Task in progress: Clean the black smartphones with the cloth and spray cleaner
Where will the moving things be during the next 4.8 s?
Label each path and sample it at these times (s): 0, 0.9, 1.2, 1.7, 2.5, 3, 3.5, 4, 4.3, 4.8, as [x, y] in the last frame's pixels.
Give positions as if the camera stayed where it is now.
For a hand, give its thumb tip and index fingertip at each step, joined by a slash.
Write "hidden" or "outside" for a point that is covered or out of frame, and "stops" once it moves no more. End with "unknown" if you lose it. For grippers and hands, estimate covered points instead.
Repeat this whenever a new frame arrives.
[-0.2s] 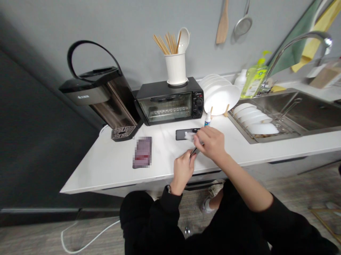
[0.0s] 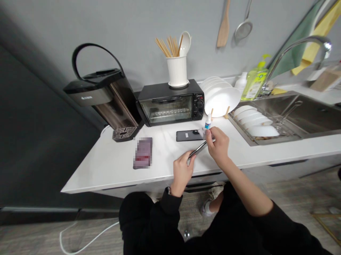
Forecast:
black smartphone with glossy screen: [199, 148] [200, 151] [201, 151] [200, 150] [197, 153] [193, 150] [187, 150] [187, 154] [191, 151] [197, 146]
small light gray cleaning cloth: [206, 135] [215, 139] [199, 148] [216, 139] [214, 143] [197, 153] [197, 149] [181, 149] [176, 149] [197, 130]
left hand: [195, 156]/[196, 152] [192, 157]/[195, 156] [191, 157]/[195, 156] [193, 155]/[194, 156] [193, 156]/[194, 157] [191, 154]/[192, 152] [190, 150]/[186, 148] [191, 152]/[192, 152] [192, 155]/[193, 154] [194, 154]/[194, 153]
right hand: [208, 131]/[207, 138] [194, 160]/[199, 141] [190, 170]/[192, 147] [196, 160]/[203, 141] [198, 160]/[203, 141] [192, 166]/[199, 145] [198, 149]/[194, 150] [187, 145]/[184, 145] [183, 145]/[184, 146] [201, 126]/[200, 132]

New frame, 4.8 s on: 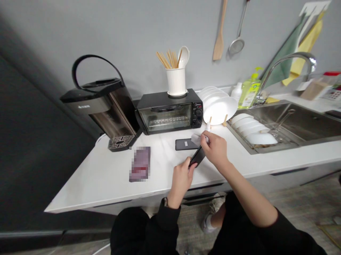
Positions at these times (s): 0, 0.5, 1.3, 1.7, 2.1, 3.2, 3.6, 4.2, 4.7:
small light gray cleaning cloth: [198, 140] [202, 148] [198, 149] [206, 141] [197, 151] [200, 144] [193, 146] [195, 149] [194, 150]
left hand: [195, 164]/[195, 164] [192, 165]/[195, 164] [192, 164]/[195, 163] [194, 163]/[195, 161] [192, 164]/[192, 153] stops
right hand: [202, 136]/[201, 141] [196, 156]/[191, 148] [192, 169]/[189, 152] [194, 165]/[197, 145] [190, 171]/[188, 150] [191, 170]/[193, 148] [189, 174]/[190, 149] [191, 175]/[192, 150] [190, 172]/[189, 151]

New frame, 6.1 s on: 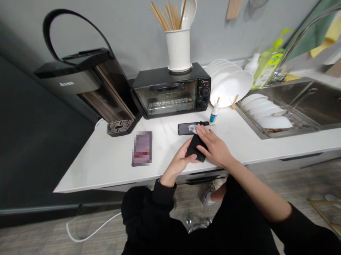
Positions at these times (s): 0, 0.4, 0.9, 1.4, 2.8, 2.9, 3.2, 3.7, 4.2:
black smartphone with glossy screen: [199, 144] [197, 143] [196, 138] stops
small light gray cleaning cloth: [198, 129] [195, 126] [191, 144] [192, 127] [193, 138] [189, 143] [196, 135] [189, 144] [190, 145]
right hand: [195, 152]/[193, 132] [194, 147]/[193, 130] [191, 156]/[187, 138] [192, 145]/[189, 130] [191, 151]/[188, 132] [192, 150]/[188, 132] [194, 151]/[189, 134] [191, 154]/[187, 136] [196, 154]/[193, 135]

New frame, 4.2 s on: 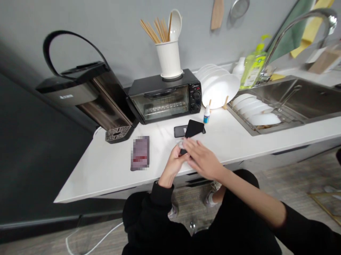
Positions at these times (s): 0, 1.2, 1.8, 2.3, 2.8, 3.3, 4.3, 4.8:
black smartphone with glossy screen: [192, 138] [202, 137] [205, 142] [202, 148] [198, 147] [201, 147] [208, 140] [213, 140]
small light gray cleaning cloth: [185, 144] hidden hidden [209, 142] [205, 139] [210, 134] [216, 149] [223, 144]
dark gray smartphone with oval camera and small sticker: [185, 131] [185, 131] [185, 131] [185, 131] [185, 131] [185, 131] [185, 131] [192, 129]
left hand: [193, 153]/[188, 136] [199, 153]/[193, 137] [188, 150]/[191, 145] [197, 157]/[195, 142] [201, 158]/[188, 135] [204, 159]/[188, 138] [198, 142]/[204, 143] [193, 135]/[191, 122]
right hand: [191, 152]/[187, 135] [209, 134]/[205, 133] [206, 142]/[208, 134] [214, 147]/[208, 142] [213, 162]/[193, 146] [214, 156]/[198, 138] [219, 139]/[212, 140] [221, 133]/[218, 140]

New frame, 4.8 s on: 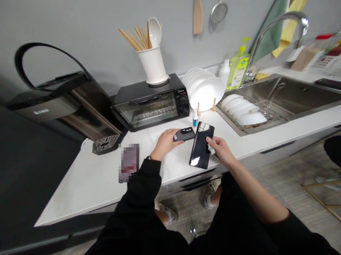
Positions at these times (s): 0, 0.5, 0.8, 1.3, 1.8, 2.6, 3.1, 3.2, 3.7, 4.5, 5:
black smartphone with glossy screen: [202, 145] [184, 153] [179, 157] [181, 159] [181, 157] [185, 152] [184, 154] [185, 154] [186, 153] [183, 152] [183, 152]
small light gray cleaning cloth: [212, 149] [193, 153] [206, 145] [200, 153] [200, 149] [205, 152] [205, 153] [206, 152] [187, 147] [188, 139] [190, 139]
right hand: [208, 138]/[207, 145] [184, 146]/[188, 145] [196, 136]/[197, 134] [190, 143]/[193, 149] [190, 142]/[194, 147] [198, 144]/[198, 143] [198, 145]/[199, 145] [198, 145]/[199, 145] [189, 151]/[188, 141] [180, 165]/[179, 146] [180, 165]/[182, 145]

